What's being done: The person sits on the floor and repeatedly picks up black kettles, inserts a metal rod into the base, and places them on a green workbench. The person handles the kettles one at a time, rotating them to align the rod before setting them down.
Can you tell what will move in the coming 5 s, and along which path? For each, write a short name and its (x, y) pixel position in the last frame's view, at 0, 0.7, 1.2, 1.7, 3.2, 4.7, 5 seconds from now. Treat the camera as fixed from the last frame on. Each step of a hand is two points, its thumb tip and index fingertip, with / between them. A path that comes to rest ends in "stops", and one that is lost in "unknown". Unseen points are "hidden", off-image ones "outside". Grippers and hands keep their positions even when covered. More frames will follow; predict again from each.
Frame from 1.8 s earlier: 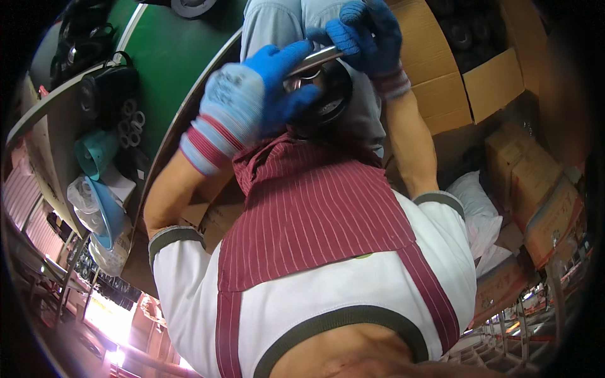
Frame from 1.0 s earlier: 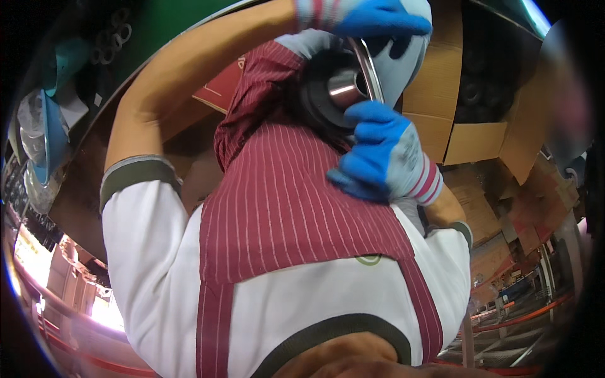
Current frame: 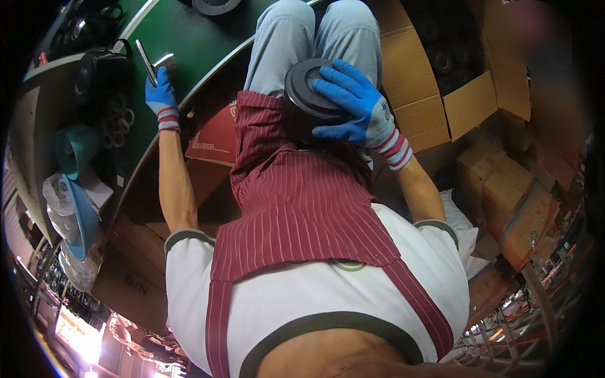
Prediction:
metal T-handle socket wrench: (153, 66) (149, 61) (139, 50) stops
glossy black kettle: (314, 106) (231, 7) hidden hidden hidden hidden hidden
glossy black kettle: hidden hidden hidden hidden (197, 71) (252, 54) (251, 56)
round black base cap: hidden outside outside outside outside (316, 11) (323, 18)
left hand: (163, 68)/(165, 69) (230, 42)/(182, 18) unknown
right hand: (319, 129)/(317, 82) outside outside (251, 5)/(230, 10) outside (335, 28)/outside (331, 92)/outside

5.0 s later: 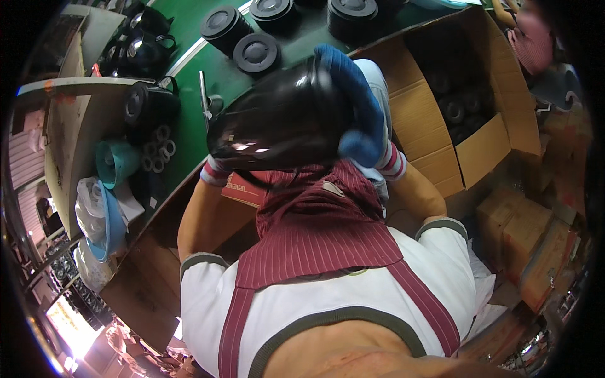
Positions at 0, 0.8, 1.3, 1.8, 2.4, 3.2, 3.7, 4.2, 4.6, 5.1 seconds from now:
metal T-handle socket wrench: (207, 101) (207, 101) (207, 101) (207, 101) (207, 101) (355, 108) (343, 116) (353, 140) (338, 138) (213, 82)
glossy black kettle: (281, 115) (266, 109) (272, 109) (295, 115) (358, 134) (332, 167) (332, 167) (332, 167) (332, 167) (340, 156)
round black base cap: (333, 90) (329, 83) (336, 85) (352, 90) (377, 103) (333, 159) (333, 159) (333, 159) (333, 159) (345, 140)
left hand: (260, 133)/(256, 103) (235, 129)/(222, 100) (240, 121)/(239, 102) (269, 136)/(269, 112) (291, 143)/(298, 117) (348, 141)/(332, 109) (365, 144)/(339, 110) (337, 137)/(330, 107) (343, 92)/(346, 90) (221, 90)/(229, 91)
right hand: (337, 149)/(334, 61) (330, 115)/(326, 57) (329, 129)/(332, 69) (368, 126)/(349, 67) (371, 127)/(356, 89) (344, 86)/(330, 76) (319, 104)/(306, 99) (367, 106)/(348, 103) (388, 168)/(370, 168) (337, 170)/(341, 130)

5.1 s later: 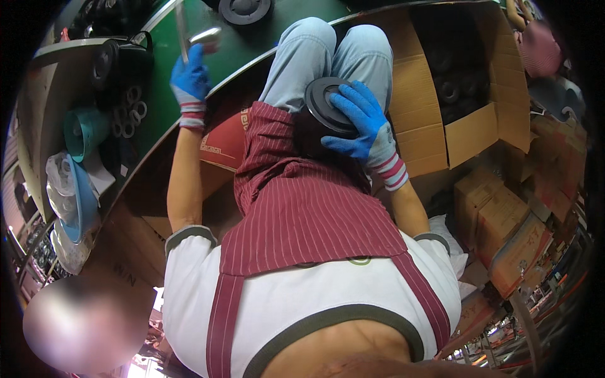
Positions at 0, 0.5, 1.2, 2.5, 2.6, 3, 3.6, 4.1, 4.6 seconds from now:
metal T-handle socket wrench: (189, 38) (166, 55) stops
glossy black kettle: (326, 121) (328, 39) outside hidden hidden hidden hidden hidden hidden
glossy black kettle: (121, 10) (121, 10) (121, 10) (222, 82) (210, 103) (214, 100) (233, 89) (236, 75) (242, 69)
round black base cap: (333, 104) (395, 14) hidden hidden hidden hidden hidden hidden hidden
round black base cap: (245, 7) (245, 7) (245, 7) (245, 7) (245, 7) (240, 5) (268, 56) (302, 42) (318, 42)
left hand: (197, 47)/(206, 48) (204, 67)/(174, 50) outside (204, 125)/(195, 106) (198, 121)/(214, 105) (202, 116)/(212, 101) (205, 105)/(204, 85) (196, 107)/(188, 88) (203, 100)/(199, 73)
right hand: (326, 138)/(334, 95) (395, 27)/(393, 0) outside (233, 114)/(224, 76) (226, 131)/(204, 103) (237, 28)/outside (264, 90)/(251, 18) (308, 95)/(310, 24) (331, 54)/(318, 9)

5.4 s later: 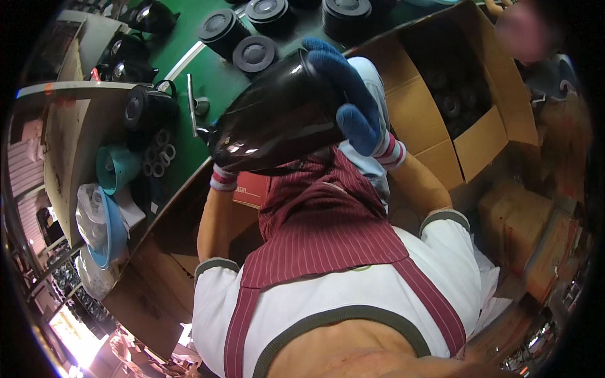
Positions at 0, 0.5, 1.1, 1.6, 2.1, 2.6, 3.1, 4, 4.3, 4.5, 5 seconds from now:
glossy black kettle: (281, 113) (274, 117) (288, 129) (272, 108) (240, 148) (180, 66) outside hidden hidden hidden hidden
glossy black kettle: (153, 17) (153, 17) (153, 17) (153, 17) (153, 17) (153, 17) (153, 17) (210, 79) (238, 107) (244, 109) (227, 123)
round black base cap: (329, 83) (334, 90) (353, 107) (302, 95) (238, 144) (177, 21) hidden hidden hidden hidden hidden
left hand: (244, 151)/(242, 124) (235, 128)/(234, 103) (247, 146)/(231, 112) (226, 118)/(231, 98) (237, 126)/(259, 111) (171, 81)/(179, 65) outside (163, 94)/(167, 77) (179, 147)/(160, 119) (220, 156)/(192, 133) (195, 141)/(193, 119)
right hand: (343, 119)/(318, 53) (331, 111)/(326, 62) (348, 143)/(340, 71) (399, 91)/(340, 50) (400, 135)/(325, 97) (376, 86)/(355, 70) (357, 76)/(344, 73) (228, 78)/(184, 46) (262, 117)/(252, 82) (256, 118)/(258, 71) (232, 115)/(235, 89)

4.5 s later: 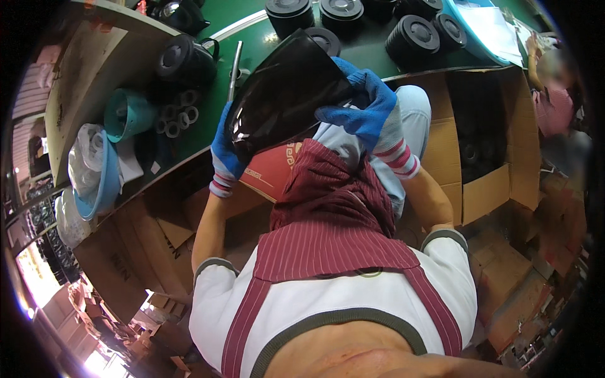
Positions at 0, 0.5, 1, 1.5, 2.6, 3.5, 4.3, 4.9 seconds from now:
glossy black kettle: (286, 97) (262, 103) (250, 111) (277, 116) (341, 109) (352, 121) (352, 110) (338, 110)
round black base cap: (321, 42) (321, 42) (312, 51) (318, 92) (448, 133) (421, 121) (415, 108) (411, 108)
left hand: (253, 139)/(231, 105) (232, 115)/(232, 91) (235, 123)/(244, 106) (250, 122)/(256, 104) (286, 105)/(288, 80) (312, 106)/(307, 80) (311, 104)/(314, 74) (291, 92)/(292, 71)
right hand: (320, 116)/(331, 69) (291, 103)/(299, 77) (303, 69)/(312, 30) (308, 142)/(316, 61) (422, 170)/(446, 104) (418, 114)/(417, 76) (387, 123)/(403, 86) (395, 120)/(408, 75)

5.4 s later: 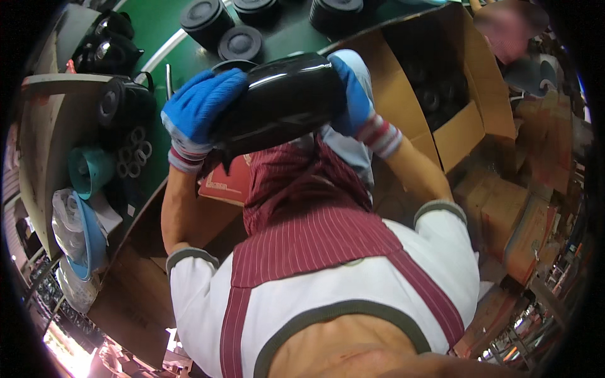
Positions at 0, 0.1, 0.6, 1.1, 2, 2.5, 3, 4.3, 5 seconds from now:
metal T-handle socket wrench: (169, 82) (169, 82) (169, 82) (169, 82) (176, 87) (348, 93) (365, 105) (338, 134) (249, 76)
glossy black kettle: (276, 102) (264, 99) (269, 103) (272, 109) (315, 138) (309, 143) (330, 160) stops
round black base cap: (339, 83) (336, 77) (346, 77) (335, 87) (319, 118) (314, 125) (338, 145) stops
left hand: (233, 102)/(240, 74) (221, 95)/(215, 74) (214, 121)/(212, 97) (225, 128)/(242, 112) (197, 91)/(164, 88) (309, 108)/(323, 78) (346, 131)/(340, 103) (398, 103)/(381, 121) (219, 44)/(253, 54)
right hand: (330, 103)/(316, 64) (334, 90)/(318, 52) (355, 94)/(337, 45) (365, 137)/(343, 50) (326, 137)/(328, 92) (390, 99)/(349, 71) (358, 69)/(342, 59) (328, 219)/(334, 206) (369, 143)/(369, 93)

